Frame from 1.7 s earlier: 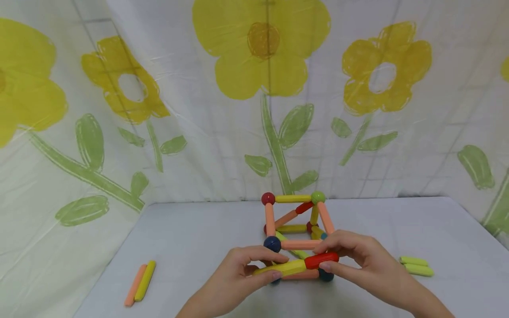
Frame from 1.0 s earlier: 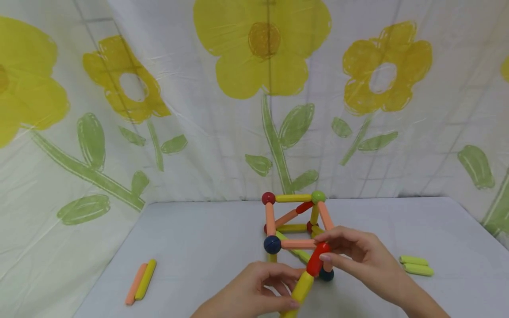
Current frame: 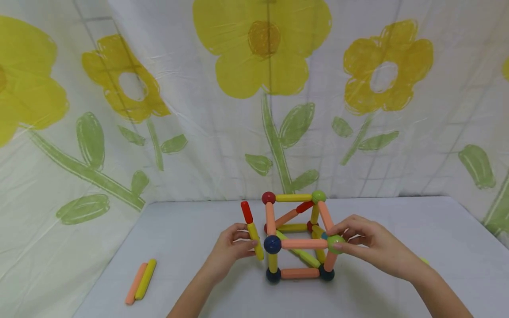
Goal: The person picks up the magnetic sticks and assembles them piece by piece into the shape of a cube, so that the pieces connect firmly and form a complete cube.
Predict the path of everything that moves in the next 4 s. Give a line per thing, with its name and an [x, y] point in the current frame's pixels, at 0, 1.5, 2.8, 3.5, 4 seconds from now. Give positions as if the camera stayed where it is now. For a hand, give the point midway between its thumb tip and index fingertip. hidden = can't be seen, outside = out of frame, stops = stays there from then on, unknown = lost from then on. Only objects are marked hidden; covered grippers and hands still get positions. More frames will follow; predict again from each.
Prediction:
long pink magnetic stick: [136, 284] [136, 284] [136, 284] [139, 279] [131, 273]
short lime green magnetic stick: [424, 261] [424, 261] [424, 261] [415, 257] [416, 253]
left hand: [251, 235] [264, 212] [137, 262] [144, 275] [138, 261]
right hand: [330, 242] [328, 241] [414, 254] [410, 256] [412, 252]

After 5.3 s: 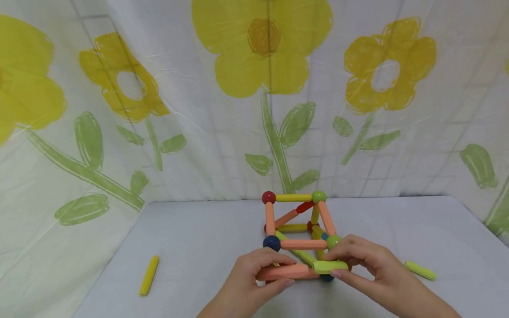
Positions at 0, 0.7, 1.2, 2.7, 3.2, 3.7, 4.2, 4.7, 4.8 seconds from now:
long pink magnetic stick: [282, 272] [294, 277] [300, 280] [294, 275] [294, 273] [294, 269] stops
short lime green magnetic stick: [330, 267] [332, 263] [327, 261] [320, 268] [322, 268] [322, 260] [322, 260] [319, 256] [319, 256]
left hand: [293, 272] [287, 280] [265, 241] [270, 243] stops
right hand: [327, 267] [330, 261] [324, 259] [317, 270] [321, 274] [325, 262] [324, 254] stops

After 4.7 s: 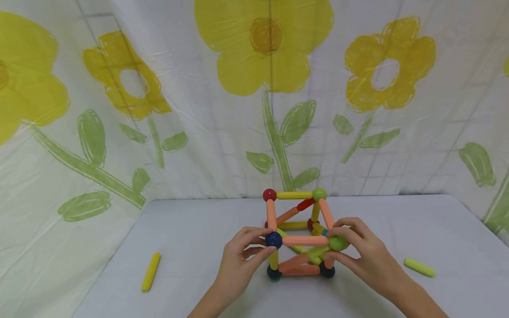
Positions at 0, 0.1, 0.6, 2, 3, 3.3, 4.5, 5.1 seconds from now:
long yellow magnetic stick: [151, 272] [151, 272] [151, 272] [237, 221] [295, 215] stops
short lime green magnetic stick: [420, 267] [420, 267] hidden [351, 215] [316, 188] [313, 187] [309, 197] [311, 197]
left hand: [272, 239] [272, 239] [241, 239] [235, 221] [284, 224] [283, 224] [289, 222] [288, 223]
right hand: [325, 248] [325, 247] [355, 243] [344, 217] [311, 185] [307, 184] [312, 189] [312, 190]

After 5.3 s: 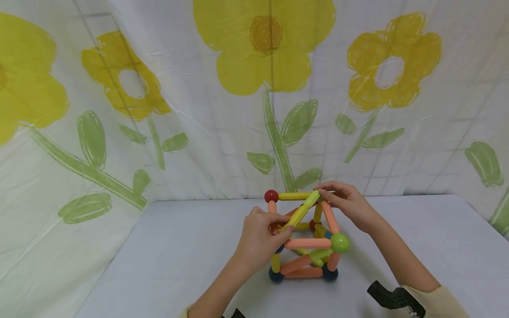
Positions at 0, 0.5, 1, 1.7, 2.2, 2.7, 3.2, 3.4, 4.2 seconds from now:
left hand: [289, 226] [288, 228] [288, 229] [310, 211] [309, 215] [267, 187] [265, 196] [264, 196] [272, 230]
right hand: [315, 191] [314, 196] [315, 198] [316, 193] [316, 192] [325, 193] [326, 200] [326, 200] [321, 236]

